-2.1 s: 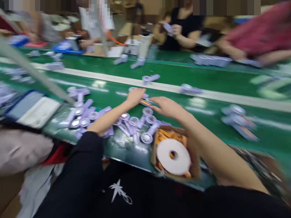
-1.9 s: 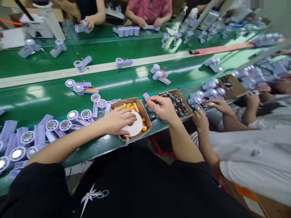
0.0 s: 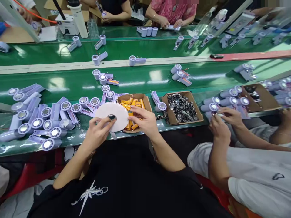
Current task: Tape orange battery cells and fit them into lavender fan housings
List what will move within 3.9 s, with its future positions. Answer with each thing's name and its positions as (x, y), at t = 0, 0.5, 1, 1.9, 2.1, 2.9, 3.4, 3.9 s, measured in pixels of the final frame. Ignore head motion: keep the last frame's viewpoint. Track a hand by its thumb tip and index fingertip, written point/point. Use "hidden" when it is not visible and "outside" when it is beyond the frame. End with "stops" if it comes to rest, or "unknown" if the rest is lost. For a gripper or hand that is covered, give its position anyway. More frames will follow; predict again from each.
white tape roll: (111, 117) (128, 111) (134, 121) stops
orange battery cell: (135, 110) (143, 105) (150, 101) (146, 58) (127, 46) (120, 64) (124, 65) hidden
lavender fan housing: (100, 74) (100, 74) (100, 74) (112, 74) (115, 74) (120, 72) (122, 71) hidden
left hand: (106, 128)/(115, 121) (119, 126)/(129, 122) (129, 125)/(132, 114) unknown

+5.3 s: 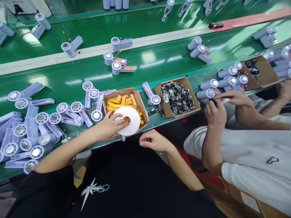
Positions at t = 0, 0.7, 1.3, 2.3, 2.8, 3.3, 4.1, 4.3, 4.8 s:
white tape roll: (127, 121) (97, 123) (103, 127) (117, 116) (118, 122) stops
orange battery cell: hidden hidden (122, 157) (141, 141) (169, 128) (185, 130) (119, 63) (124, 66) (124, 70)
lavender fan housing: (29, 104) (29, 104) (29, 104) (29, 104) (29, 104) (59, 91) (104, 82) (120, 79) (120, 76)
left hand: (119, 137)/(128, 126) (93, 135)/(98, 128) (98, 139)/(107, 130) (121, 135)/(122, 121) (104, 120)/(106, 109) (59, 94)/(59, 92) unknown
right hand: (137, 142)/(140, 143) (137, 121)/(135, 115) (131, 126)/(131, 115) (149, 114)/(150, 103) (178, 109)/(176, 101) (189, 117)/(188, 113) (123, 67)/(122, 64) (125, 66)/(126, 62) (126, 77)/(125, 74)

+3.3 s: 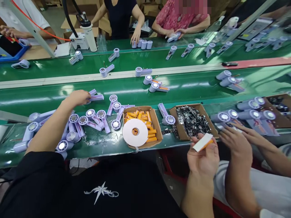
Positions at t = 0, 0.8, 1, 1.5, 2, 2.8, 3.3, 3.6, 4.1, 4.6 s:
white tape roll: (135, 132) (135, 132) (135, 132) (135, 132) (135, 132) (125, 140) (123, 140) (109, 133) (120, 131) (125, 132)
orange battery cell: (206, 145) (149, 85) (151, 87) (147, 90) (150, 92) (163, 99) stops
lavender fan housing: (92, 98) (128, 96) (143, 95) (143, 93) (144, 93) (157, 100) stops
right hand: (209, 140)/(208, 137) (148, 87)/(146, 85) (149, 87)/(149, 84) (145, 95)/(145, 92) (144, 98)/(144, 95) (133, 152)/(136, 147) (122, 160)/(126, 162) (130, 166)/(133, 168) (147, 124)/(145, 120) (147, 133)/(143, 126)

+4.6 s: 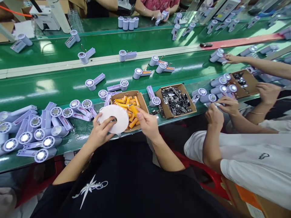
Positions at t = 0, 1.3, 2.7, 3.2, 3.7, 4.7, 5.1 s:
white tape roll: (114, 119) (119, 114) (119, 114) (119, 114) (119, 114) (106, 112) (112, 119)
orange battery cell: (134, 110) (158, 113) (150, 79) (131, 80) (144, 77) stops
orange battery cell: hidden hidden hidden hidden hidden (134, 106) (145, 107)
lavender fan housing: (121, 85) (127, 83) (126, 82) (127, 80) (132, 73) (143, 77) (143, 77)
left hand: (113, 130)/(115, 122) (121, 89)/(121, 85) (124, 83)/(125, 83) (128, 79)/(129, 79) (128, 91)/(132, 85) (107, 124)/(109, 114) (108, 130)/(114, 122)
right hand: (134, 116)/(130, 110) (152, 117)/(158, 107) (145, 85)/(147, 78) (129, 85)/(130, 81) (139, 98)/(136, 94) (137, 111)/(130, 108) (142, 109)/(144, 104)

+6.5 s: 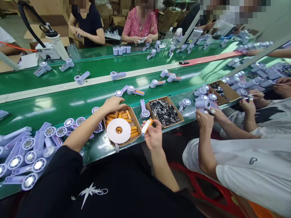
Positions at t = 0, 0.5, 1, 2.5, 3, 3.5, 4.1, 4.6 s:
white tape roll: (119, 131) (119, 131) (119, 131) (119, 131) (119, 131) (120, 130) (91, 124) (96, 126)
orange battery cell: (148, 126) (174, 117) (127, 96) (123, 96) (115, 94) stops
lavender fan housing: (121, 92) (117, 96) (116, 101) (120, 100) (116, 98) stops
left hand: (124, 107)/(123, 103) (112, 102)/(117, 99) (114, 103)/(115, 102) (124, 95)/(124, 95) (116, 102)/(117, 95) (112, 143)/(122, 134) (99, 137)/(94, 128) (100, 138)/(98, 129)
right hand: (147, 126)/(150, 120) (159, 122)/(159, 117) (125, 100)/(125, 94) (123, 100)/(125, 97) (132, 116)/(130, 113) (131, 123)/(130, 124) (108, 158)/(113, 160) (125, 123)/(123, 119)

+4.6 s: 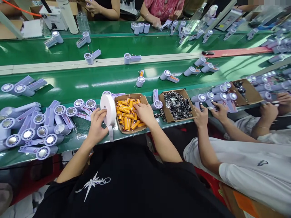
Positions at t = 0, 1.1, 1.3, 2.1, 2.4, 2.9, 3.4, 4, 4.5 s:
white tape roll: (108, 110) (116, 115) (119, 118) (117, 116) (117, 118) (117, 120) (130, 117) stops
orange battery cell: (137, 105) (146, 106) (137, 109) (134, 113) (133, 115) (136, 112) (167, 101) (175, 116) (176, 112)
lavender fan housing: (157, 101) (157, 101) (157, 101) (157, 101) (157, 101) (157, 101) (157, 101) (160, 97) (133, 75)
left hand: (110, 123)/(109, 113) (111, 126)/(117, 118) (114, 127)/(121, 121) (110, 124)/(119, 119) (109, 125)/(119, 121) (117, 131)/(120, 121) (126, 127)/(130, 116) (164, 108)/(158, 100) (127, 83)/(127, 82)
right hand: (135, 110)/(133, 107) (145, 111)/(150, 109) (138, 115)/(139, 115) (132, 117)/(132, 107) (131, 120)/(129, 110) (132, 115)/(135, 107) (168, 101)/(167, 96) (173, 116)/(175, 110) (175, 112)/(175, 107)

